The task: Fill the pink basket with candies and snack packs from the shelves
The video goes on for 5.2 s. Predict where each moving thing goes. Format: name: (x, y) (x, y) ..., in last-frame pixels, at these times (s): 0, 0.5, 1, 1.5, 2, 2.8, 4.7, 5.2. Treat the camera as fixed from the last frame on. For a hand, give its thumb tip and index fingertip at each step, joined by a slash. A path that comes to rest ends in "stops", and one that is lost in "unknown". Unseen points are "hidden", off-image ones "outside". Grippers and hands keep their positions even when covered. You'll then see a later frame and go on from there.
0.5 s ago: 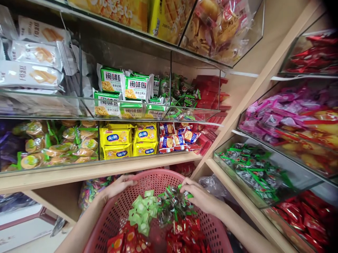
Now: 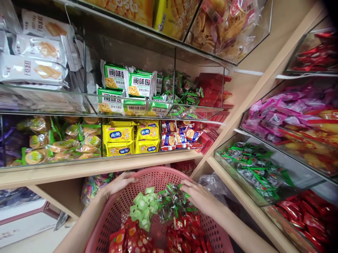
pink plastic basket: (158, 218) (159, 219) (158, 220) (158, 220) (158, 219) (157, 215) (156, 185) (156, 186)
bunch of green-ended wrapped candies: (181, 190) (174, 181) (162, 181) (166, 189) (164, 189) (165, 187) hidden hidden
right hand: (191, 196)/(179, 193) (171, 183)/(172, 179) (156, 187)/(157, 179) (163, 192)/(161, 185) (161, 189)/(160, 182) (170, 178)/(165, 173) (172, 73)/(172, 79) (184, 79)/(182, 86)

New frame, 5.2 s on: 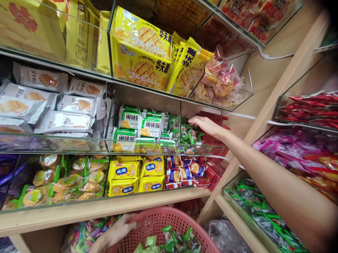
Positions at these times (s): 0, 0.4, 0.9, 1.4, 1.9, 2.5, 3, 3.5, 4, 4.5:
pink plastic basket: (161, 237) (160, 234) (161, 237) (162, 241) (162, 244) outside outside outside outside outside
green-ended wrapped candies: hidden hidden (184, 128) (189, 128) (189, 126) (225, 160) (181, 223) (176, 235) (184, 232) (186, 232)
right hand: (190, 121)/(187, 124) (167, 116)/(165, 116) (183, 124)/(181, 130) (189, 128)/(185, 125) (185, 131)/(184, 129) (223, 167)/(220, 153) (182, 230)/(178, 222) (181, 241)/(178, 233) (182, 234)/(178, 221) (184, 234)/(181, 218)

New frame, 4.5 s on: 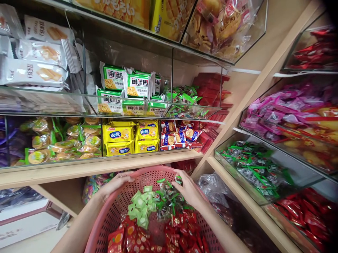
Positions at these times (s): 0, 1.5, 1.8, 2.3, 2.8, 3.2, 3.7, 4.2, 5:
pink plastic basket: (156, 218) (154, 201) (155, 200) (155, 203) (156, 215) (156, 219) stops
bunch of green-ended wrapped candies: hidden (190, 90) (193, 88) (190, 88) (218, 84) (185, 184) (180, 199) (178, 202) (178, 193)
right hand: (175, 182)/(173, 172) (183, 98)/(185, 99) (186, 94)/(191, 98) (191, 90)/(194, 94) (231, 86)/(225, 87) (192, 190)/(190, 188) (185, 205)/(184, 203) (182, 209)/(181, 204) (185, 186)/(185, 181)

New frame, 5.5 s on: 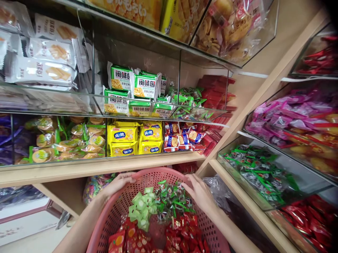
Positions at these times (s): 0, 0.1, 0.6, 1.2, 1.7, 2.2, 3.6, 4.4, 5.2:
pink plastic basket: (157, 219) (157, 216) (158, 204) (157, 202) (156, 201) (157, 202) (157, 203) (157, 216) (157, 217)
handful of green-ended wrapped candies: hidden hidden hidden (187, 99) (187, 98) (188, 99) (198, 91) (224, 121) (171, 178)
right hand: (184, 183)/(184, 179) (189, 176)/(188, 171) (190, 98)/(193, 90) (180, 100)/(182, 98) (181, 106)/(184, 95) (185, 107)/(185, 94) (194, 92)/(197, 84) (230, 121)/(231, 108) (174, 178)/(171, 168)

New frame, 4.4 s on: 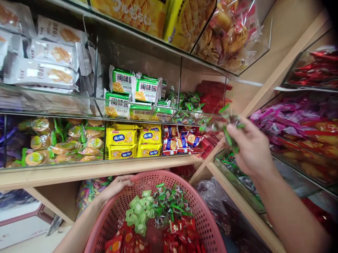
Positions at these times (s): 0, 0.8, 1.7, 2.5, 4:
pink plastic basket: (155, 221) (155, 222) (156, 225) (156, 225) (156, 228)
handful of green-ended wrapped candies: (223, 126) (169, 181) (190, 198) (185, 199) (171, 196)
right hand: (228, 127)/(229, 114) (173, 182)/(169, 171) (192, 199)/(190, 192) (189, 199)/(193, 194) (175, 182)/(172, 181)

